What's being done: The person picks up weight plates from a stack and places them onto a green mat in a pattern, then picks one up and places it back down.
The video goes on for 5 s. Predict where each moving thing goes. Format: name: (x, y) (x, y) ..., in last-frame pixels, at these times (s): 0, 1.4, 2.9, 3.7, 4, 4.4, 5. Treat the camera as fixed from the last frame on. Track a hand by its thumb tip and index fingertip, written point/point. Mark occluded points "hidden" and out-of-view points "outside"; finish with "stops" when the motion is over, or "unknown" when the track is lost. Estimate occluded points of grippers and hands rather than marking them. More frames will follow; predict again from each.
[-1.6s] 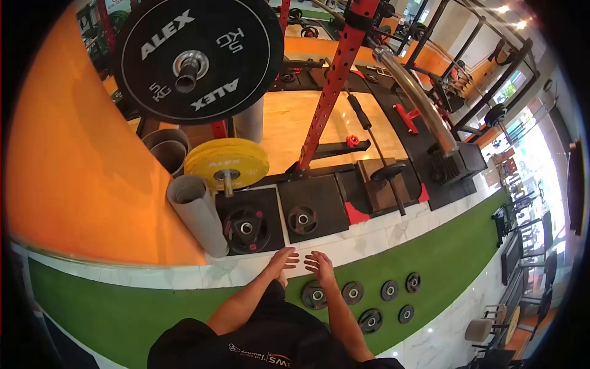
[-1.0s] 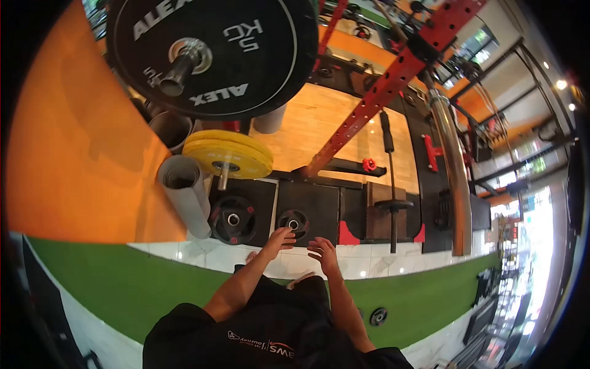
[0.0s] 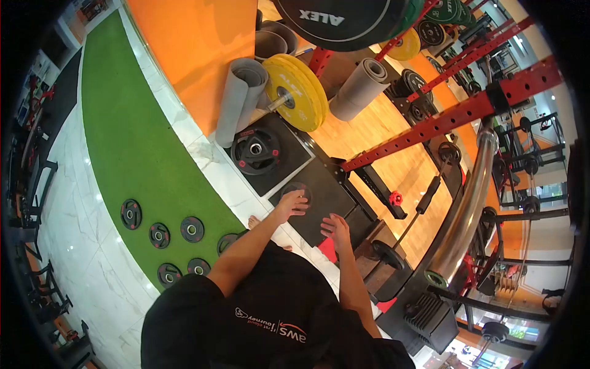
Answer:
black tri-grip weight plate with red labels: (297, 196) (297, 196) (297, 201) (281, 213) (257, 209) (195, 217) (139, 203)
left hand: (301, 191)/(305, 193) (271, 198)/(268, 200) (288, 204)/(283, 206) (263, 220)/(261, 223) (240, 223)/(239, 224) (192, 239)/(190, 237) (144, 225)/(141, 225)
right hand: (333, 216)/(330, 214) (288, 206)/(291, 200) (295, 191)/(305, 188) (278, 198)/(288, 192) (251, 191)/(265, 184) (178, 201)/(191, 189) (124, 189)/(132, 176)

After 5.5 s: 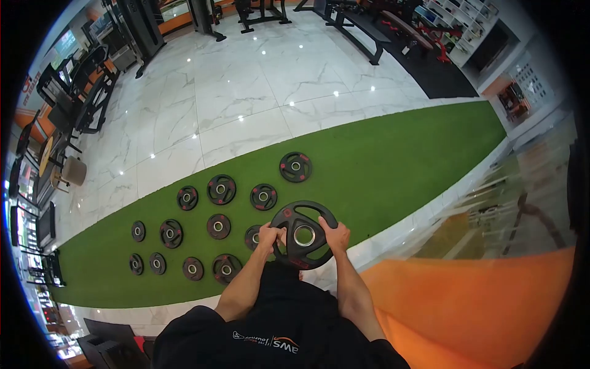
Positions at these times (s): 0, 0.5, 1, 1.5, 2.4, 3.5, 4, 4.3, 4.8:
black tri-grip weight plate with red labels: (303, 235) (309, 194) (318, 183) (327, 206) (343, 200) (313, 218) stops
left hand: (280, 234)/(270, 223) (285, 200)/(279, 195) (305, 202)/(290, 205) (326, 230)/(314, 232) (349, 223)/(343, 232) (318, 230)/(319, 234) (317, 231)/(319, 236) (322, 232)/(321, 235) (333, 211)/(329, 214)
right hand: (321, 219)/(333, 227) (319, 173)/(334, 180) (315, 160)/(327, 160) (314, 188)/(320, 178) (325, 193)/(325, 182) (312, 215)/(300, 207) (312, 215)/(301, 208) (310, 206)/(307, 205) (336, 198)/(332, 200)

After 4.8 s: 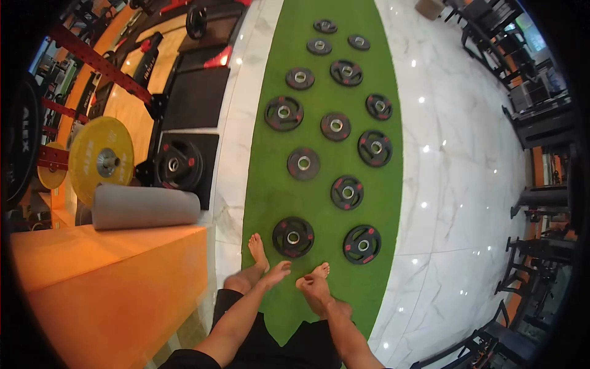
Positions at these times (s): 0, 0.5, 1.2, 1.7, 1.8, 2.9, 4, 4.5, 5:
left hand: (290, 271)/(290, 263) (271, 283)/(279, 264) (345, 292)/(349, 275) (452, 292)/(453, 277) (469, 289)/(468, 275) (516, 146)/(510, 147) (507, 73)/(501, 76) (487, 35)/(482, 39) (472, 11)/(466, 12)
right hand: (304, 283)/(306, 276) (311, 301)/(327, 276) (387, 315)/(387, 301) (460, 320)/(460, 307) (466, 316)/(465, 303) (532, 179)/(525, 172) (524, 87)/(517, 81) (505, 48)/(497, 44) (485, 16)/(477, 13)

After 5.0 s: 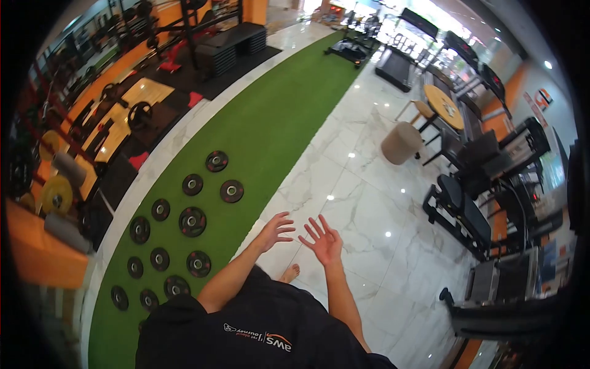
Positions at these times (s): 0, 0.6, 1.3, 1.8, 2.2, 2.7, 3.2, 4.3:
left hand: (283, 218)/(288, 213) (261, 163)/(266, 163) (236, 110)/(239, 113) (233, 92)/(233, 97) (208, 88)/(206, 95) (195, 88)/(194, 95) (197, 77)/(195, 85) (196, 100)/(195, 110)
right hand: (330, 229)/(320, 215) (300, 149)/(290, 149) (270, 96)/(262, 101) (260, 67)/(251, 74) (226, 65)/(220, 75) (205, 65)/(201, 76) (196, 60)/(194, 70) (190, 86)/(191, 96)

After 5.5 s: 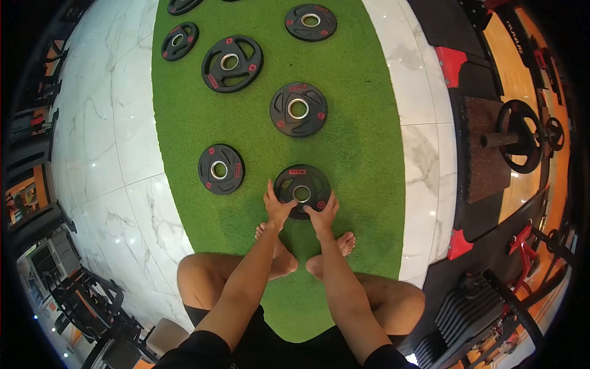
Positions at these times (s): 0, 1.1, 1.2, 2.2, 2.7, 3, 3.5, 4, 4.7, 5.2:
smaller black tri-grip weight plate with red labels: (301, 192) (319, 273) (329, 307) outside outside outside outside outside outside hidden
left hand: (296, 201)/(268, 180) (316, 281)/(281, 263) (331, 329)/(285, 307) outside outside outside outside unknown
right hand: (305, 206)/(334, 190) (331, 279)/(366, 250) (342, 319)/(387, 282) outside outside outside outside unknown

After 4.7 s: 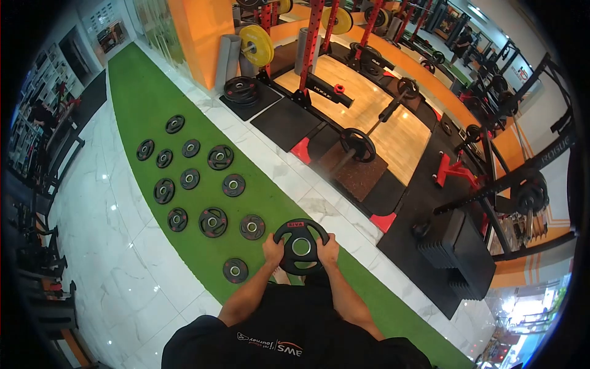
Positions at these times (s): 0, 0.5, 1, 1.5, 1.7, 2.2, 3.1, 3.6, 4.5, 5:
smaller black tri-grip weight plate with red labels: (301, 246) (304, 193) (307, 162) (286, 125) (279, 122) (281, 107) (301, 94) (299, 86) (304, 97) (297, 117)
left hand: (283, 239)/(277, 238) (286, 188)/(281, 189) (290, 158)/(284, 160) (270, 121)/(266, 123) (264, 121)/(260, 122) (267, 104)/(263, 106) (291, 89)/(288, 90) (292, 81)/(289, 80) (296, 90)/(293, 90) (293, 110)/(288, 110)
right hand: (319, 237)/(327, 235) (319, 181)/(326, 179) (319, 151)/(324, 151) (297, 114)/(303, 114) (290, 111)/(296, 111) (291, 99)/(298, 101) (314, 91)/(319, 94) (312, 85)/(318, 90) (316, 98)/(322, 102) (307, 120)/(310, 124)

